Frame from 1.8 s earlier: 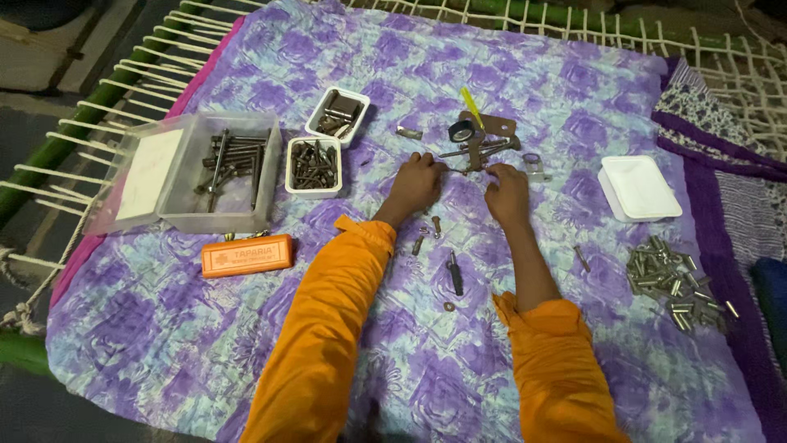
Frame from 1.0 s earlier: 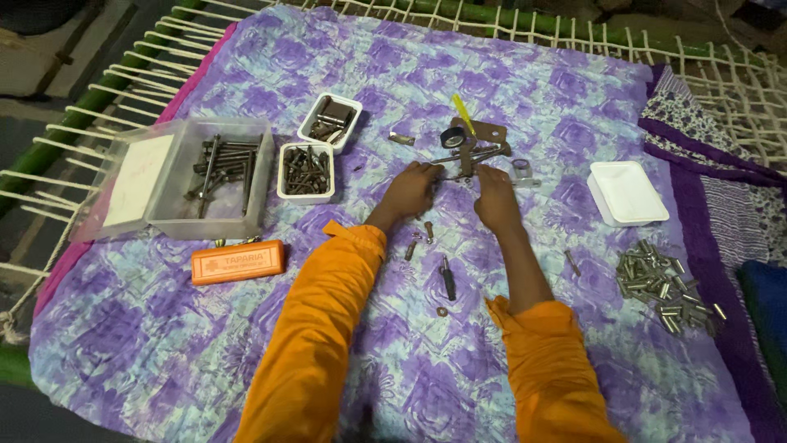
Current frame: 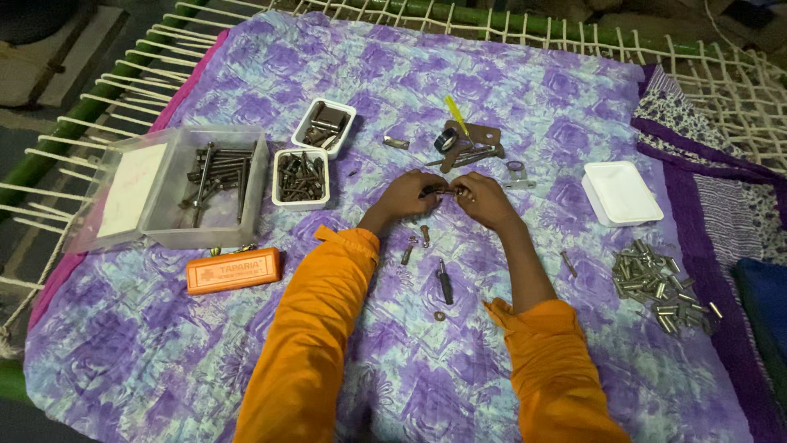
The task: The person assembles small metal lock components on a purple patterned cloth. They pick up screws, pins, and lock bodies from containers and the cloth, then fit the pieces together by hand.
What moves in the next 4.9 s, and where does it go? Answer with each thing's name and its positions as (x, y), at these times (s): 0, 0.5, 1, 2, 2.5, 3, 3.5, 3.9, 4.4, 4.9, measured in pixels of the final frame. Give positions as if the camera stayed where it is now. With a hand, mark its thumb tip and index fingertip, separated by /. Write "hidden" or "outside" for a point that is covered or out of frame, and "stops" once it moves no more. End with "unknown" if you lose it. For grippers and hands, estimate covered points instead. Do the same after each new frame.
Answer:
short dark screw: (439, 191) (440, 191) (437, 177) (432, 167) (293, 93) hidden hidden hidden hidden hidden
thin metal pin: (454, 191) (452, 192) (476, 172) (472, 164) (475, 157) (471, 161) stops
left hand: (435, 199)/(444, 186) (439, 197)/(441, 188) (424, 180)/(430, 171) (420, 180)/(424, 178) (297, 110)/(288, 102) (312, 121)/(305, 118) (279, 139)/(275, 126) (283, 135)/(277, 134) (300, 134)/(302, 130) (352, 130)/(355, 128)
right hand: (462, 196)/(454, 186) (455, 199)/(453, 189) (460, 174)/(462, 167) (473, 166)/(472, 163) (469, 165)/(468, 161) (468, 164)/(467, 161) (466, 166)/(465, 164) stops

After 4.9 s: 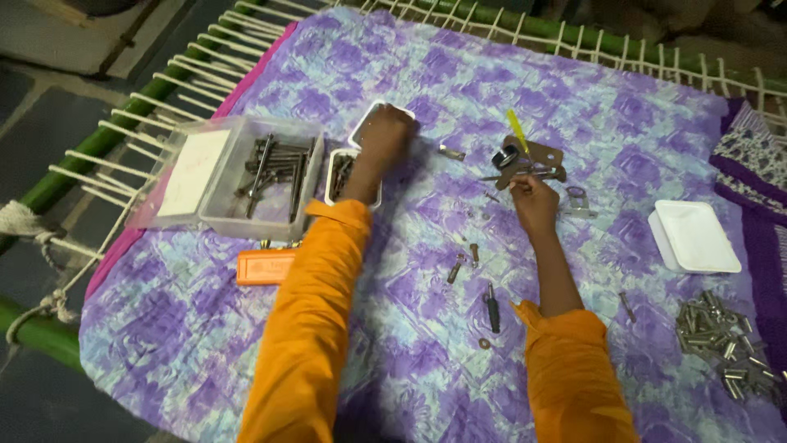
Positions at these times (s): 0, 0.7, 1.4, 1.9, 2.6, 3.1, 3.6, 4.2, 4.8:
black tape roll: (505, 156) (505, 156) (505, 156) (437, 132) (371, 131) (387, 110) (385, 119) (388, 111) (388, 111)
left hand: (404, 135)/(406, 134) (390, 137)/(385, 136) (471, 151)/(474, 135) (435, 139)/(425, 127) (365, 129)/(357, 128) (372, 104)/(368, 103) (378, 110)/(365, 111) (518, 170)/(517, 155) (501, 207)/(499, 174)
right hand: (511, 186)/(513, 180) (509, 186)/(510, 182) (518, 182)/(523, 170) (503, 186)/(505, 181) (505, 187)/(505, 181) (504, 187)/(506, 180) (503, 186)/(506, 179) (532, 166)/(548, 144) (537, 169)/(544, 145)

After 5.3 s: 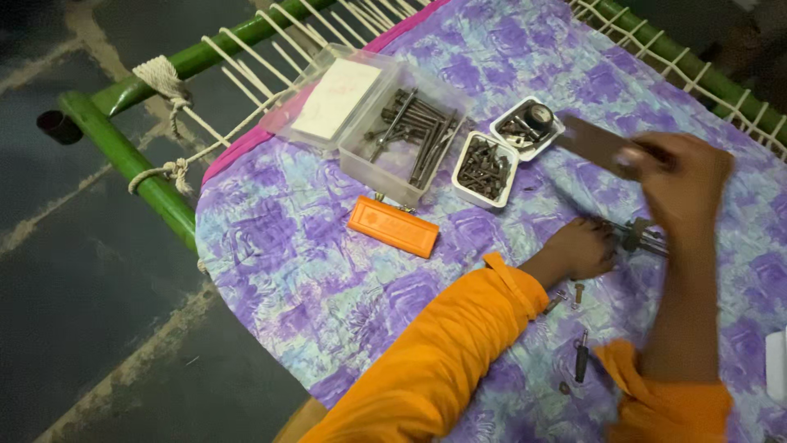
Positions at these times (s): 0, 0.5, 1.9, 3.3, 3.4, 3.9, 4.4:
brown metal plate with holes: (603, 146) (391, 168) stops
left hand: (613, 267)/(612, 242) (601, 262)/(601, 245) (585, 269)/(585, 262) (480, 141)/(475, 140) (483, 138)/(478, 137) (598, 233)/(588, 214) (599, 251)/(596, 230)
right hand: (631, 160)/(637, 151) (464, 132)/(457, 128) (623, 268)/(630, 256) (628, 230)/(640, 231) (627, 229)/(640, 232) (532, 140)/(538, 134) (613, 202)/(638, 197)

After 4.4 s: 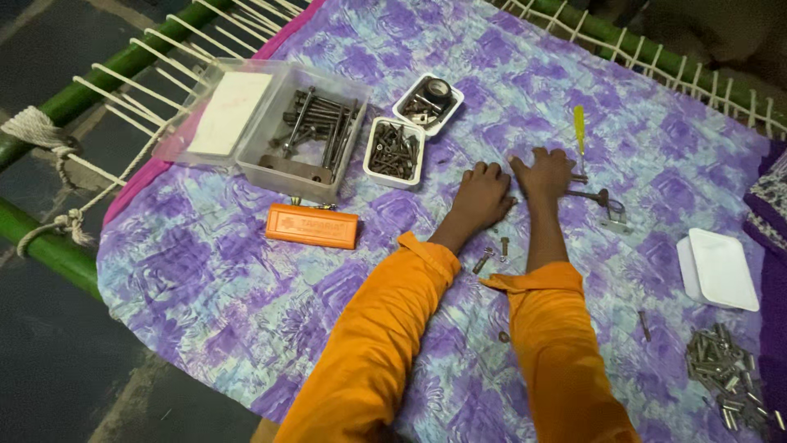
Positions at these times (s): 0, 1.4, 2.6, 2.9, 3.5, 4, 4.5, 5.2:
long bolt with washer: (588, 196) (588, 196) (540, 207) (545, 203) (543, 195) (544, 197) (528, 202) (529, 205)
long thin metal rod: hidden hidden hidden (514, 189) (308, 110) hidden hidden hidden
slender dark bolt: (578, 177) (578, 177) hidden hidden hidden hidden (513, 197) (508, 192)
left hand: (510, 204)/(503, 186) (511, 199)/(504, 180) (525, 195)/(522, 165) (505, 189)/(504, 185) (313, 126)/(303, 130) (352, 122)/(340, 133) (530, 210)/(530, 197) (504, 187)/(508, 187)
right hand: (516, 158)/(536, 148) (486, 152)/(489, 140) (537, 218)/(536, 213) (542, 214)/(549, 209) (541, 207)/(546, 199) (538, 209)/(540, 200) (532, 197)/(525, 193) (525, 202)/(521, 198)

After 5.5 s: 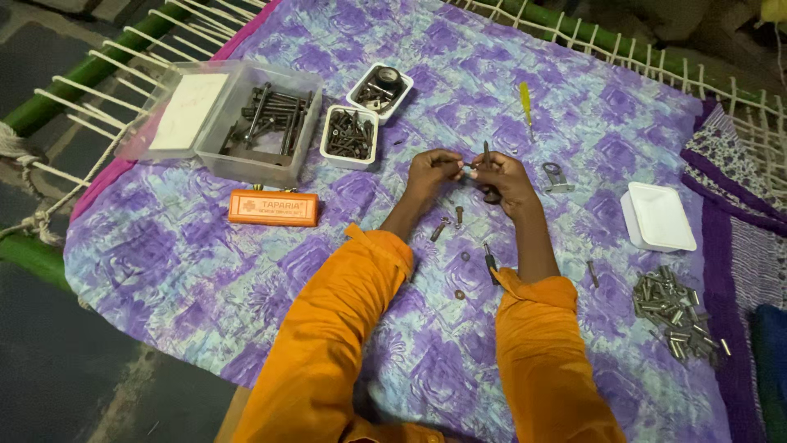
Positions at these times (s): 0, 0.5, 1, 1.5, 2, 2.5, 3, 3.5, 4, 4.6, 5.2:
long bolt with washer: (488, 171) (491, 169) (490, 170) (496, 167) (492, 165) (491, 167) (493, 167) (504, 168) (497, 169) (503, 170) (506, 172)
left hand: (460, 164)/(461, 160) (457, 165)/(458, 160) (456, 165)/(457, 160) (449, 163)/(452, 158) (448, 162)/(450, 157) (445, 161)/(448, 155) (447, 161)/(450, 156) (446, 156)/(448, 153) (442, 141)/(441, 166) (447, 149)/(446, 152) (460, 170)/(460, 166)
right hand: (473, 174)/(476, 164) (476, 165)/(480, 164) (477, 157)/(482, 167) (477, 158)/(484, 170) (465, 179)/(486, 173) (467, 177)/(486, 172) (479, 154)/(477, 164) (477, 163)/(483, 151) (473, 158)/(470, 167) (482, 156)/(483, 156) (488, 157)/(487, 159)

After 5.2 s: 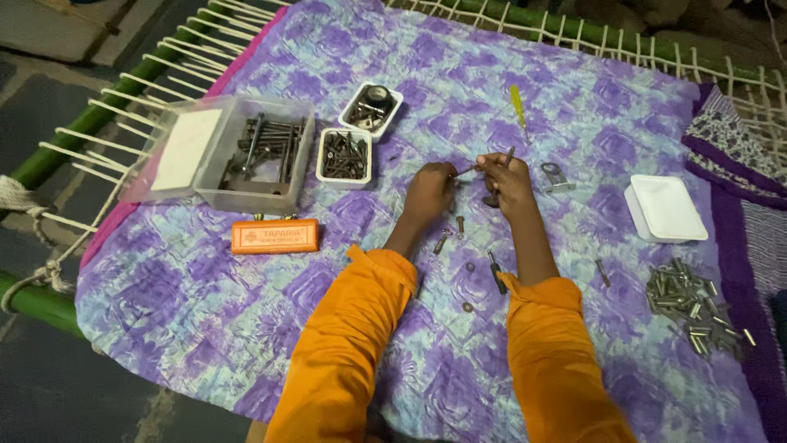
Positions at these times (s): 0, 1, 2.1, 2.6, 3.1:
right hand: (482, 162)/(481, 164) (475, 164)/(475, 158) (471, 169)/(467, 158) (470, 170)/(466, 155) (465, 167)/(463, 163)

